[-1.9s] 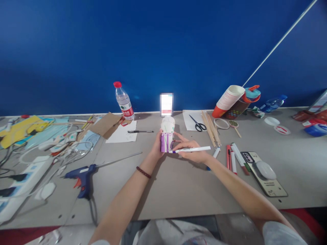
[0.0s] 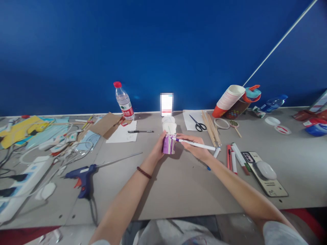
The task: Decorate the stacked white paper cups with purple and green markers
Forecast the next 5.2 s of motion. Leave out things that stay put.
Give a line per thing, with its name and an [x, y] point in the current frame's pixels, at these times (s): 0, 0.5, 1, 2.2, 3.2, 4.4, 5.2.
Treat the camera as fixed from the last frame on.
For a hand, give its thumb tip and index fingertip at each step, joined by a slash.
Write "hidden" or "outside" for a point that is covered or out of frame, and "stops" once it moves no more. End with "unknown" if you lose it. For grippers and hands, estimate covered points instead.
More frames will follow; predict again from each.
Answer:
right hand: [181, 142]/[177, 139] [180, 144]/[176, 142] [179, 151]/[174, 149] [180, 145]/[176, 143] [180, 143]/[176, 141] [180, 142]/[176, 138] [180, 146]/[175, 144]

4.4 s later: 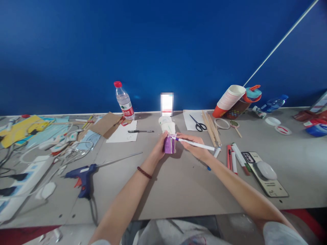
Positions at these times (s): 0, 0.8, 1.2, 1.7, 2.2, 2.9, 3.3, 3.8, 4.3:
right hand: [180, 142]/[176, 138] [180, 146]/[175, 144] [179, 152]/[174, 150] [180, 143]/[176, 142] [181, 141]/[177, 138] [181, 143]/[176, 142] [179, 148]/[175, 147] [179, 151]/[175, 150] [181, 141]/[177, 139]

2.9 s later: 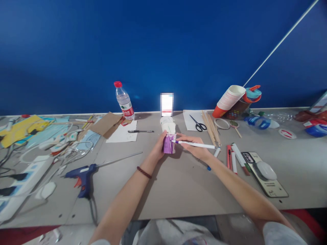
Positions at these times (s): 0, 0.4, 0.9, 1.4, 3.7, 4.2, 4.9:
right hand: [181, 143]/[176, 142] [179, 148]/[175, 147] [179, 151]/[175, 150] [181, 142]/[177, 139] [182, 144]/[178, 142] [183, 145]/[179, 145] [181, 148]/[179, 150]

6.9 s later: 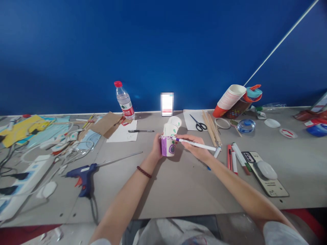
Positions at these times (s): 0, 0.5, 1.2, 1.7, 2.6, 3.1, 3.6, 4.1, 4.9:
right hand: [181, 142]/[177, 139] [181, 144]/[177, 142] [181, 143]/[177, 141] [180, 144]/[176, 141] [181, 143]/[176, 140] [180, 146]/[176, 143] [180, 145]/[176, 143] [180, 144]/[176, 141] [180, 148]/[175, 146]

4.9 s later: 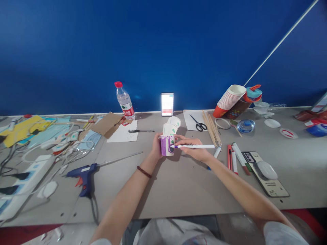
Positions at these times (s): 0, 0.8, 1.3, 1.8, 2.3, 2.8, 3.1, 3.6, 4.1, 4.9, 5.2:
right hand: [180, 148]/[175, 146] [179, 145]/[175, 141] [179, 148]/[174, 146] [179, 150]/[175, 148] [180, 145]/[175, 141] [180, 147]/[174, 144] [179, 150]/[174, 148] [179, 156]/[173, 153] [180, 145]/[175, 141] [179, 145]/[175, 142] [179, 148]/[175, 145]

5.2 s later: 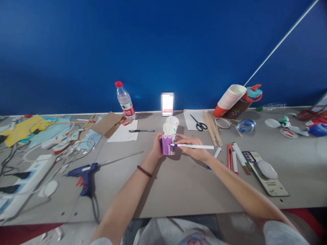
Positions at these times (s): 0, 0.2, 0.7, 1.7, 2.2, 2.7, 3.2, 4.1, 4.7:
right hand: [179, 147]/[175, 145] [179, 149]/[174, 147] [180, 156]/[173, 154] [181, 143]/[176, 141] [178, 153]/[174, 150] [178, 155]/[174, 153] [180, 148]/[175, 147] [181, 142]/[177, 138] [180, 143]/[176, 140]

